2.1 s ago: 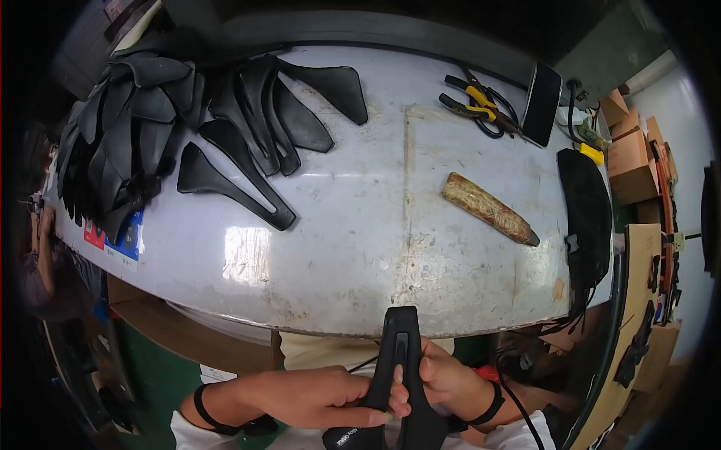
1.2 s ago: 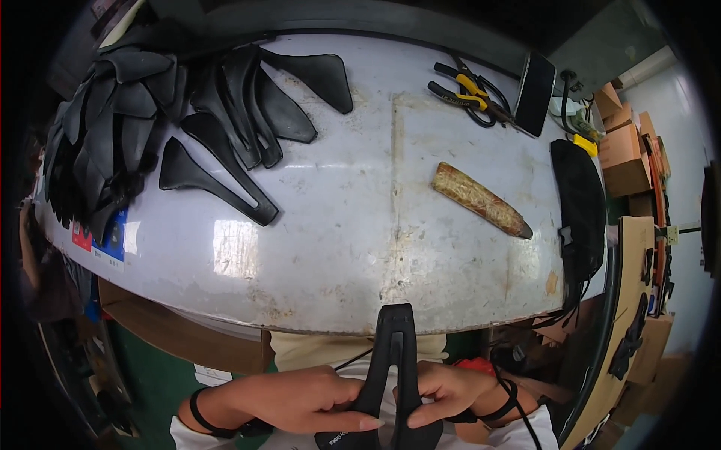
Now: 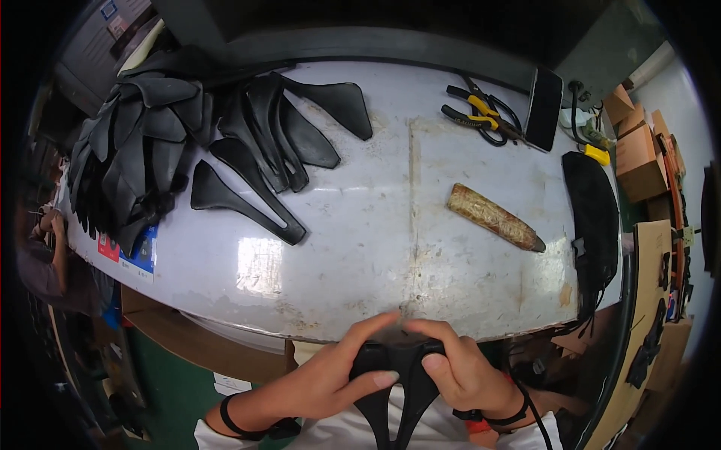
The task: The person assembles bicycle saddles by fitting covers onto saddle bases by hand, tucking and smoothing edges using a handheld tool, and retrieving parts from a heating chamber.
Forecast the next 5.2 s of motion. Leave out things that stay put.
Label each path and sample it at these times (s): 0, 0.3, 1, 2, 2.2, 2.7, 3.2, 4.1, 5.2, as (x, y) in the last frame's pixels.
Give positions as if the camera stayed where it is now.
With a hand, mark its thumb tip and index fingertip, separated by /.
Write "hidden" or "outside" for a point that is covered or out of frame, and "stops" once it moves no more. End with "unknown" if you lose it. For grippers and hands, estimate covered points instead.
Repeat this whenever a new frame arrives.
black bicycle saddle with central cutout: (395, 382) (399, 383) (395, 372) (405, 376) (407, 373) (416, 367) (416, 363) (416, 362) (431, 342)
tape-wrapped scraper tool: (496, 218) (496, 218) (544, 259) (466, 376) (451, 366) (459, 377) (467, 379) (522, 374) (458, 412)
left hand: (396, 376)/(393, 312) (392, 371)/(385, 347) (424, 357)/(439, 335) (426, 358)/(435, 337) (417, 357)/(431, 336) (421, 353)/(430, 338) (407, 356)/(421, 339) (409, 346)/(415, 333) (427, 375)/(436, 345)
right hand: (422, 357)/(414, 318) (421, 356)/(416, 342) (507, 261)/(520, 245) outside/(478, 424) (430, 432)/(451, 410) (452, 441)/(460, 423) (476, 431)/(475, 417) (521, 396)/(504, 387) outside

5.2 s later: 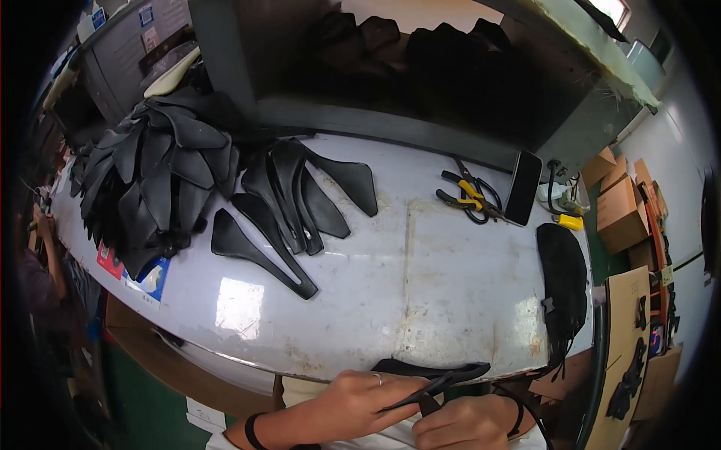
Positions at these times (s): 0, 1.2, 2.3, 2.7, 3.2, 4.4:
black bicycle saddle with central cutout: (419, 379) (420, 377) (434, 377) (441, 375) (395, 378) (398, 374)
tape-wrapped scraper tool: (445, 424) (446, 422) (462, 421) (457, 425) (455, 422) (415, 427)
left hand: (416, 406)/(423, 381) (410, 408)/(424, 382) (421, 407)/(428, 389) (421, 406)/(442, 377) (384, 401)/(371, 398) (380, 411)/(401, 377)

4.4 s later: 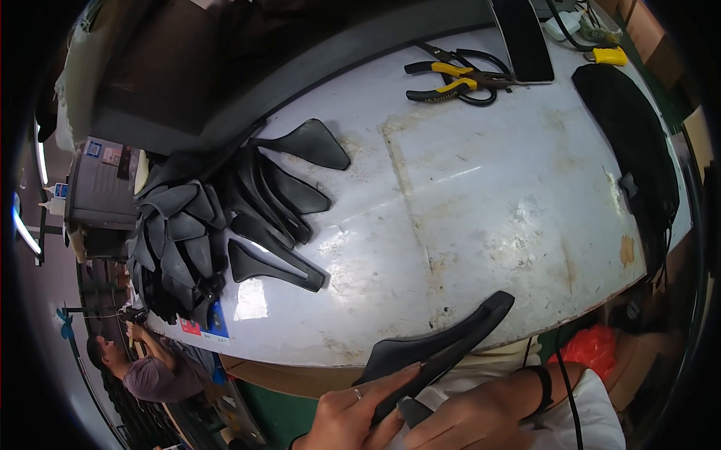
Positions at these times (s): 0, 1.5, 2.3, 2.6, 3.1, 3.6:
black bicycle saddle with central cutout: (419, 360) (427, 346) (433, 348) (423, 352) (410, 364) (371, 389)
tape-wrapped scraper tool: (434, 431) (525, 388) (486, 402) (521, 390) (572, 392) (510, 432)
left hand: (401, 407)/(419, 367) (405, 368)/(398, 339) (442, 362)/(428, 349) (492, 343)/(453, 343) (471, 364)/(433, 366) (382, 407)/(335, 390)
right hand: outside (502, 407)/(503, 399) (480, 440)/(484, 429) (492, 415)/(494, 404) (516, 390)/(523, 340) (434, 410)/(439, 384)

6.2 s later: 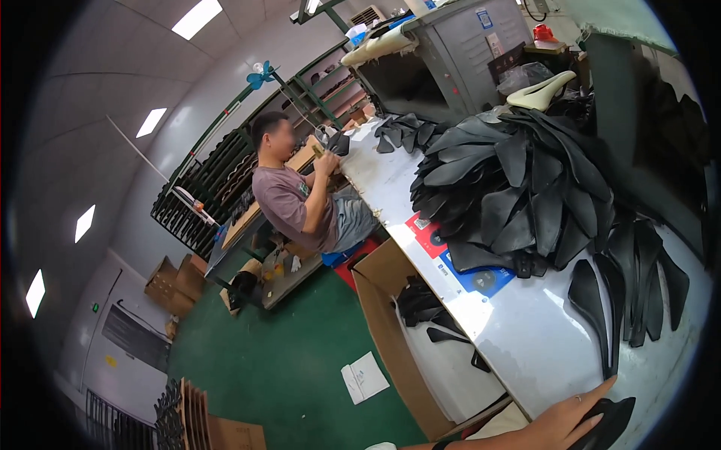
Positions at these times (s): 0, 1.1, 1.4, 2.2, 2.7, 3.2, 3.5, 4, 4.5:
black bicycle saddle with central cutout: (603, 425) hidden hidden hidden hidden hidden hidden outside outside

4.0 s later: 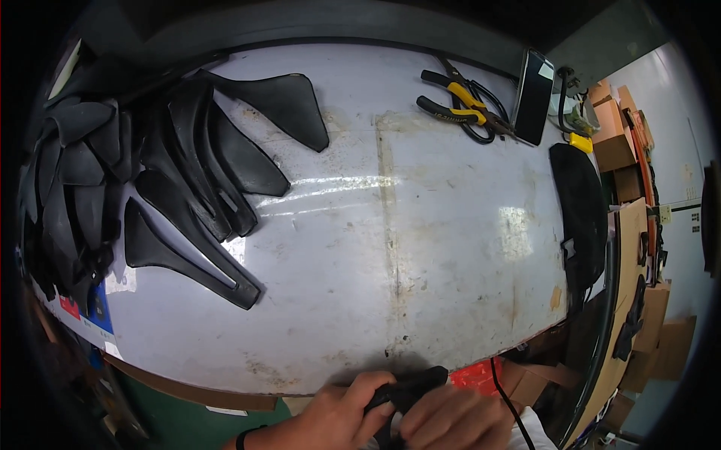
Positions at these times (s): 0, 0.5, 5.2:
black bicycle saddle with central cutout: (401, 399) (400, 400) (465, 373)
left hand: (388, 404)/(393, 376) (389, 402)/(392, 378) (446, 390)/(413, 382)

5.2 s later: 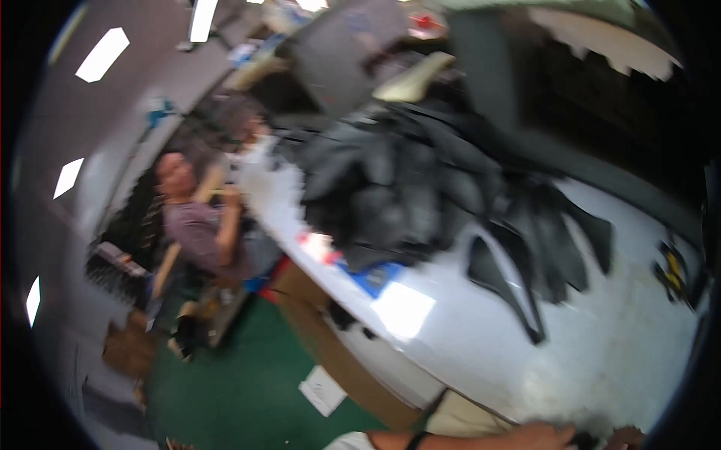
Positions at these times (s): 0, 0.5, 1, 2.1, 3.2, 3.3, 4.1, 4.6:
black bicycle saddle with central cutout: (584, 441) outside outside outside outside outside outside (566, 440)
tape-wrapped scraper tool: hidden (586, 449) outside outside hidden hidden outside hidden
left hand: (567, 448)/(549, 440) outside/(554, 432) outside outside outside outside outside outside/(559, 443)

